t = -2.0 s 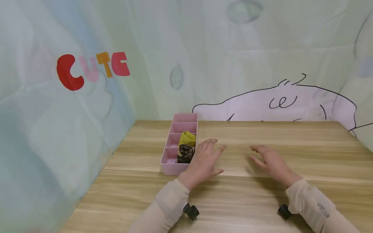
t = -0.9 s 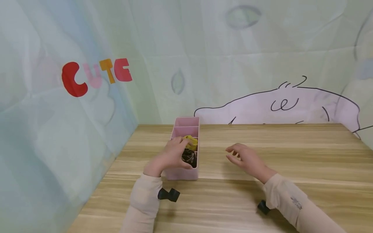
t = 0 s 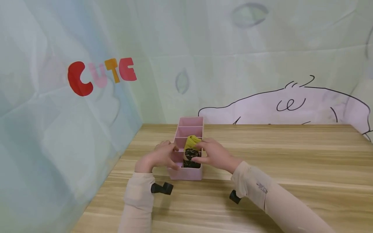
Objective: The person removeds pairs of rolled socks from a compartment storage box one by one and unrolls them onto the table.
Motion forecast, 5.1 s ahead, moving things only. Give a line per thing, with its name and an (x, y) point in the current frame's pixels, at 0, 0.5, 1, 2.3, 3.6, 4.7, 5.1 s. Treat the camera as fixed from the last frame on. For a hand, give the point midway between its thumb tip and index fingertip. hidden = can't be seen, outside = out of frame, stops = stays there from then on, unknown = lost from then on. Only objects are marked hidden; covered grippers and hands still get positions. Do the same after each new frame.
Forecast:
brown argyle sock: (192, 159) (190, 158) (190, 158) (190, 153) (219, 158) (233, 170) (237, 169)
left hand: (173, 158) (171, 159) (172, 159) (172, 159) (174, 153) (212, 162) (220, 165)
right hand: (186, 154) (182, 156) (181, 157) (183, 144) (212, 149) (225, 159) (231, 159)

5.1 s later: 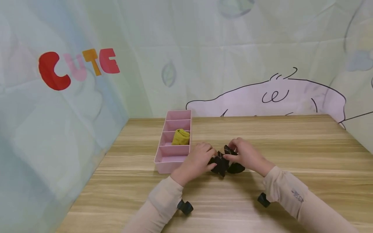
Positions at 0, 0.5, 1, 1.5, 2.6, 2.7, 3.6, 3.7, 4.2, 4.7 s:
brown argyle sock: (226, 162) (230, 163) (229, 165) (224, 168) (222, 166) stops
left hand: (209, 159) (215, 158) (214, 156) (212, 158) (209, 165) (209, 169) (208, 186) stops
right hand: (219, 152) (225, 151) (228, 155) (225, 161) (219, 164) (220, 163) (217, 163) (216, 163) (215, 156) (217, 153)

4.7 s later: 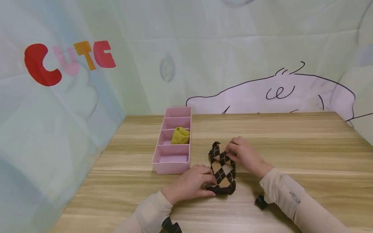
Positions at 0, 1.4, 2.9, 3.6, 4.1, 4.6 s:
right hand: (219, 153) (217, 146) (215, 145) (213, 142) (214, 137) (216, 134)

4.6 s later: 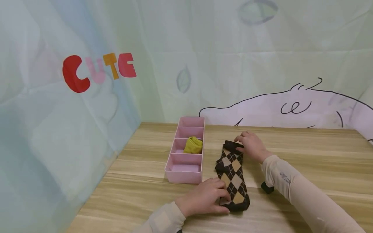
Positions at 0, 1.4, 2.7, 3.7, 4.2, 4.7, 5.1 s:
brown argyle sock: (233, 175) (231, 171) (230, 171) (232, 166) (240, 162) (253, 165) (259, 168)
left hand: (222, 205) (222, 206) (219, 206) (220, 194) (227, 192) (242, 196) (250, 198)
right hand: (229, 144) (230, 141) (228, 142) (230, 139) (237, 136) (245, 137) (251, 140)

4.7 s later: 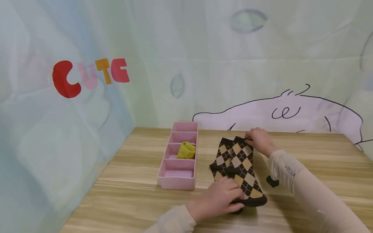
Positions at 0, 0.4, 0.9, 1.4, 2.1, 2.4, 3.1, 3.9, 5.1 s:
brown argyle sock: (244, 171) (250, 173) (247, 175) (247, 175) (245, 178) stops
left hand: (235, 200) (243, 202) (243, 207) (242, 211) (233, 193) (221, 182) (189, 167) (167, 166) (165, 168)
right hand: (238, 141) (243, 144) (243, 147) (242, 147) (242, 142) (238, 140) (213, 142) (180, 146) (179, 150)

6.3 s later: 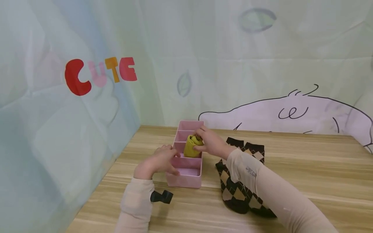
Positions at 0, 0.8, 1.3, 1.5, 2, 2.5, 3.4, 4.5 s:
rolled yellow socks: (193, 146) (201, 140) (210, 141) (215, 143) (226, 148) (234, 154) (254, 161) (279, 174)
left hand: (173, 164) (182, 150) (188, 146) (194, 148) (205, 153) (211, 157) (217, 162) (244, 174)
right hand: (186, 142) (194, 136) (203, 136) (207, 138) (217, 142) (227, 148) (246, 155) (269, 167)

